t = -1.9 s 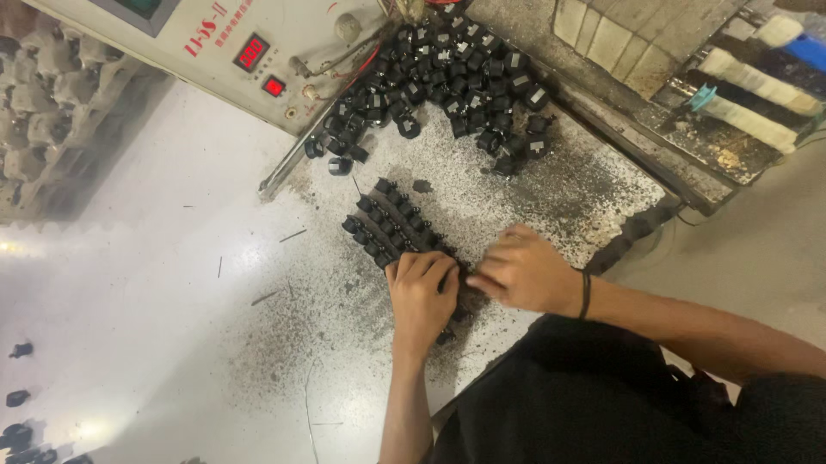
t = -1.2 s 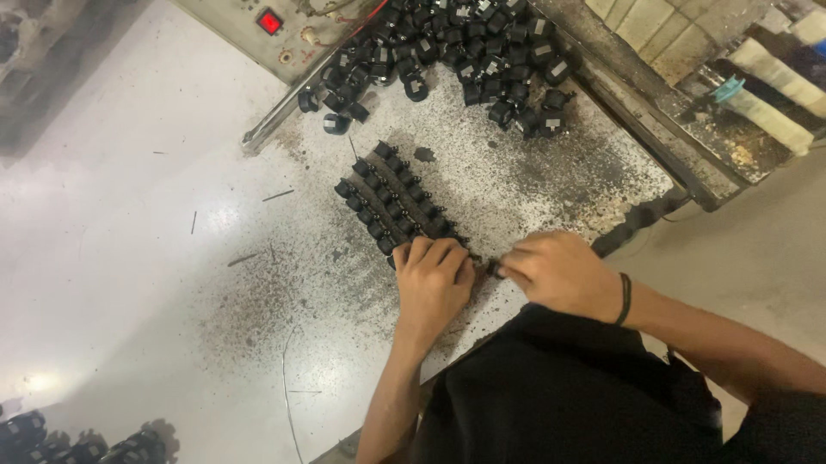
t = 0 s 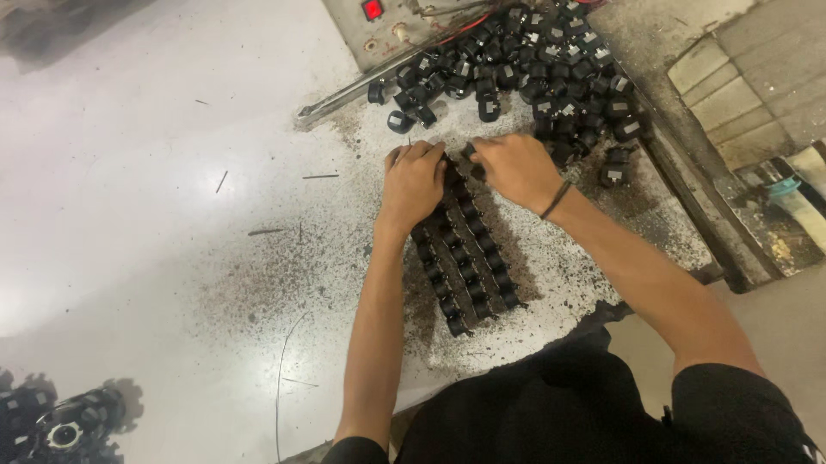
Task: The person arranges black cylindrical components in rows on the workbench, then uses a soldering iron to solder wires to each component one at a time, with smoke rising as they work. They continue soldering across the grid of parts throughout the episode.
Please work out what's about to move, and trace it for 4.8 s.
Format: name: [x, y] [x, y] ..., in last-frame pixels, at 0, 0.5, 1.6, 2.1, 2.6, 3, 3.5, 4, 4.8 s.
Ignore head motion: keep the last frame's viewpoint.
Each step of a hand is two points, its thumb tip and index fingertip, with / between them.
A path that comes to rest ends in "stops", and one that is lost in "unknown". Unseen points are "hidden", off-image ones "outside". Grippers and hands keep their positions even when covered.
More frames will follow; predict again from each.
black cylindrical component: [472, 155] [482, 136] hidden hidden hidden hidden hidden hidden hidden
black cylindrical component: hidden hidden hidden hidden hidden hidden hidden [496, 200] [518, 206]
left hand: [447, 156]/[448, 136] [463, 147]/[470, 124] [477, 148]/[485, 134] [485, 171]/[492, 143] [484, 173]/[490, 150] [489, 194]/[490, 148] [489, 192]/[491, 140] [486, 187]/[487, 143] [484, 184]/[481, 138]
right hand: [480, 163]/[477, 149] [513, 146]/[501, 136] [484, 173]/[489, 161] [522, 185]/[511, 169] [501, 183]/[502, 175] [540, 169]/[527, 157] [521, 159]/[526, 146] [501, 210]/[509, 198] [540, 208]/[532, 184]

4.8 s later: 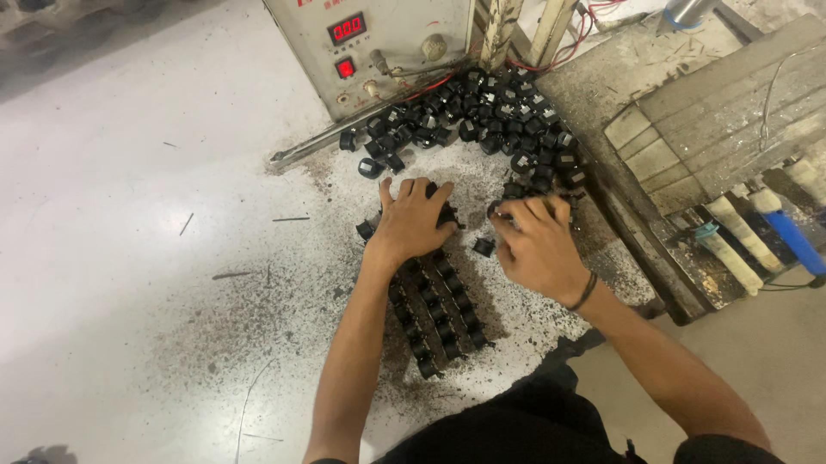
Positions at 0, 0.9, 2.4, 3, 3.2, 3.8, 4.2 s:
black cylindrical component: hidden hidden hidden [558, 219] [557, 221] [486, 306] [486, 306]
left hand: [451, 226]/[446, 183] [459, 230]/[453, 183] [469, 267]/[460, 186] [467, 285]/[460, 184] stops
right hand: [503, 248]/[495, 226] [504, 230]/[496, 213] [514, 229]/[519, 211] [508, 279]/[506, 267] [565, 245]/[563, 222] [511, 240]/[518, 231] [521, 249]/[521, 234]

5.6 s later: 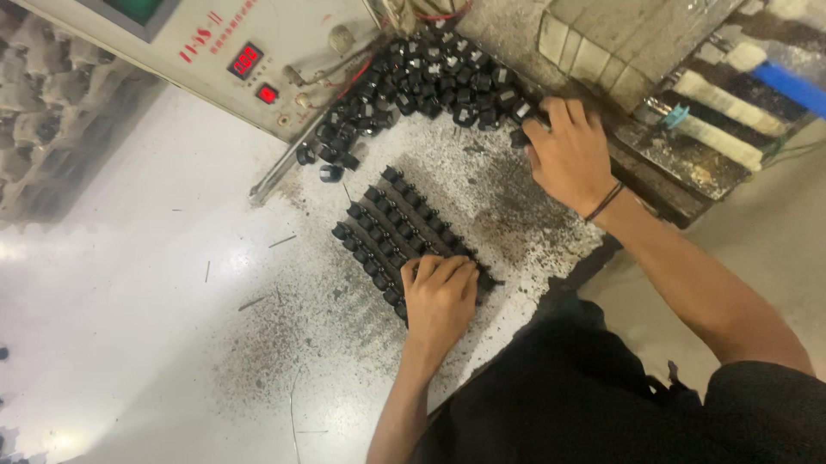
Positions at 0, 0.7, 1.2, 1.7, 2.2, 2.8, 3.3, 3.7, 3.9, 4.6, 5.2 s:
black cylindrical component: hidden hidden [468, 163] [443, 165] hidden hidden hidden hidden hidden hidden hidden
black cylindrical component: hidden hidden hidden hidden [481, 146] [453, 177] [447, 173] hidden hidden hidden hidden
black cylindrical component: hidden hidden hidden hidden hidden hidden hidden hidden hidden [487, 212] [463, 205]
left hand: [471, 271]/[470, 264] [400, 169]/[397, 160] [421, 159]/[427, 146] [434, 158]/[439, 145] [439, 167]/[435, 139] [442, 172]/[444, 153] [455, 183]/[443, 150] [458, 190]/[447, 154] [457, 188]/[445, 149] [461, 205]/[438, 152] [471, 217]/[441, 140]
right hand: [527, 155]/[526, 134] [429, 112]/[420, 85] [466, 178]/[460, 155] [459, 117]/[451, 96] [498, 156]/[479, 134] [463, 183]/[480, 181] [468, 125]/[457, 111] [477, 205]/[482, 197] [484, 176]/[482, 170] [493, 213]/[497, 207] [496, 165]/[480, 154]

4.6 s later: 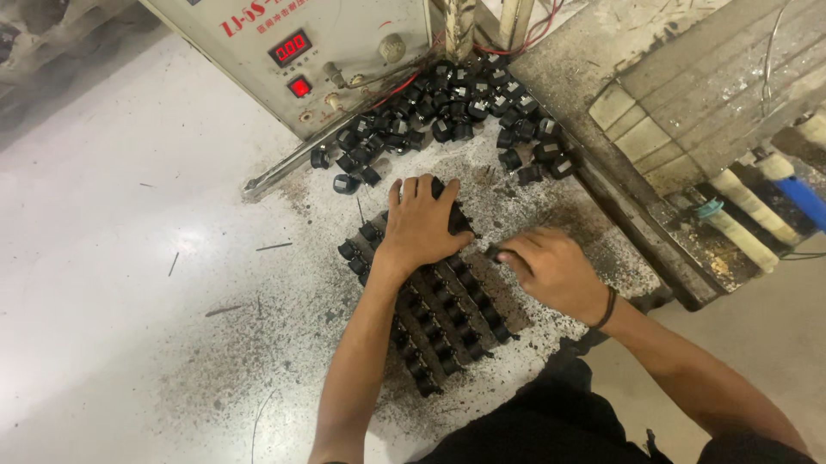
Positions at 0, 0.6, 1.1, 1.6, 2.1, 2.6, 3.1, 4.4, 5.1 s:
black cylindrical component: [496, 254] [471, 241] hidden hidden hidden hidden hidden hidden hidden
black cylindrical component: hidden [498, 203] [484, 270] hidden hidden hidden hidden hidden hidden
black cylindrical component: hidden hidden hidden [523, 215] [494, 279] [490, 277] hidden hidden hidden
black cylindrical component: hidden hidden hidden hidden hidden [529, 219] [497, 292] hidden hidden
left hand: [468, 240]/[454, 181] [476, 254]/[462, 172] [477, 257]/[460, 179] [484, 271]/[464, 181] [484, 276]/[461, 186] [478, 269]/[452, 205] [487, 281]/[486, 276] [500, 299]/[501, 295] [414, 200]/[406, 179]
right hand: [501, 256]/[506, 250] [512, 209]/[499, 194] [503, 269]/[509, 270] [532, 220]/[518, 203] [503, 293]/[511, 288] [517, 231]/[539, 208] [507, 307]/[509, 298] [519, 326]/[525, 320] [536, 311]/[541, 286]

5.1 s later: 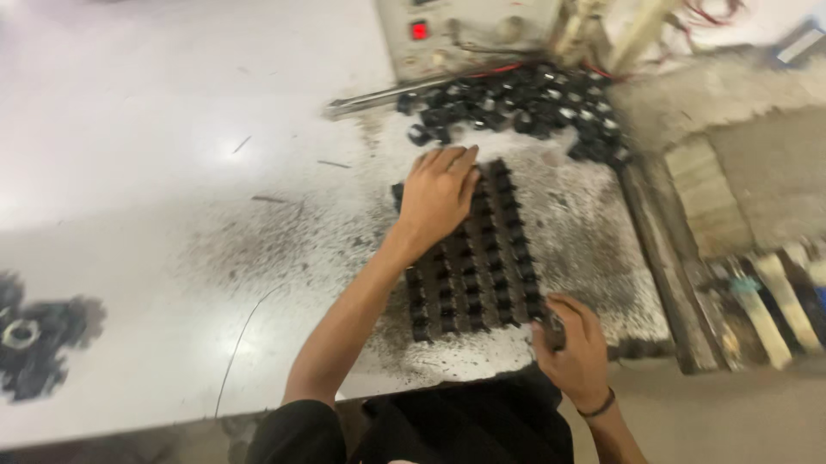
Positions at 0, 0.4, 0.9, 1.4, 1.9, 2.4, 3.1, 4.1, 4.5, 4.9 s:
soldering iron with blue and cream handle: outside outside outside outside outside [623, 364] [692, 438] [646, 410] [700, 413] [688, 405]
long thin solder wire: [237, 345] [217, 389] [343, 351] [453, 376] [601, 409] [573, 365] [539, 314] hidden hidden [538, 303]
left hand: [471, 175]/[473, 153] [284, 289]/[278, 278] [331, 300]/[332, 301] [410, 389]/[418, 393] [549, 402]/[566, 399] [626, 395]/[639, 391] [507, 343]/[527, 321] [539, 362]/[542, 344] [514, 320]/[517, 299] [524, 334]/[529, 313]
right hand: [536, 323]/[551, 302] [548, 312]/[566, 295] [546, 313]/[562, 305] [788, 307]/[815, 299] outside [617, 401]/[646, 405] [684, 445]/[684, 419] [630, 415]/[645, 383] [694, 412]/[693, 396] [682, 406]/[687, 390]

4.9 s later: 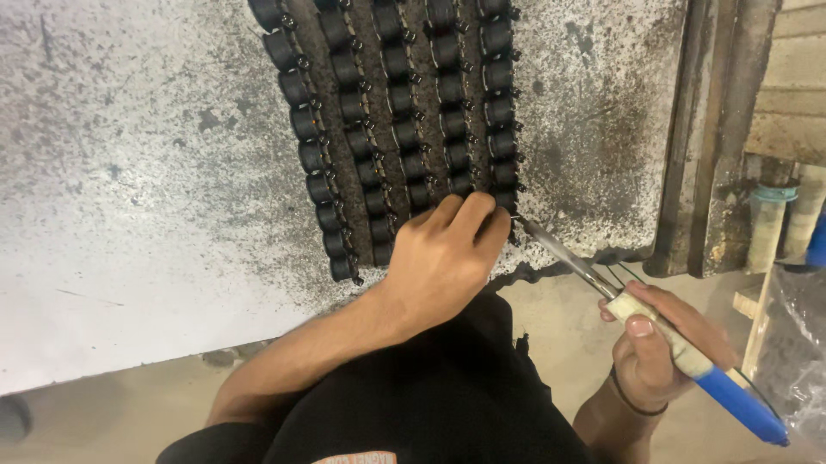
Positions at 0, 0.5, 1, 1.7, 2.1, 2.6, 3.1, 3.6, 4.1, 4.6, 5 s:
soldering iron with blue and cream handle: [652, 327] [648, 324] [659, 336] [662, 298] [687, 299] [666, 263] [642, 285] [672, 247] [628, 261] [682, 210] [678, 196]
long thin solder wire: [514, 218] [514, 218] hidden hidden hidden [519, 164] hidden hidden hidden hidden hidden
left hand: [484, 240]/[495, 216] [488, 237]/[495, 218] [489, 240]/[504, 216] [502, 218]/[506, 198] [491, 225]/[508, 196] [486, 190]/[495, 163] [502, 198]/[509, 175] [481, 155]/[494, 122] [502, 169]/[508, 150] [505, 41]/[521, 18] [496, 131]/[497, 114]
right hand: [642, 321]/[646, 295] [632, 309]/[640, 281] [639, 312]/[653, 284] [644, 289]/[664, 263] [668, 286]/[671, 254] [668, 266]/[689, 243] [622, 273]/[645, 241] [670, 246]/[714, 227] [610, 245]/[634, 208] [682, 205]/[684, 180] [662, 185]/[660, 162]

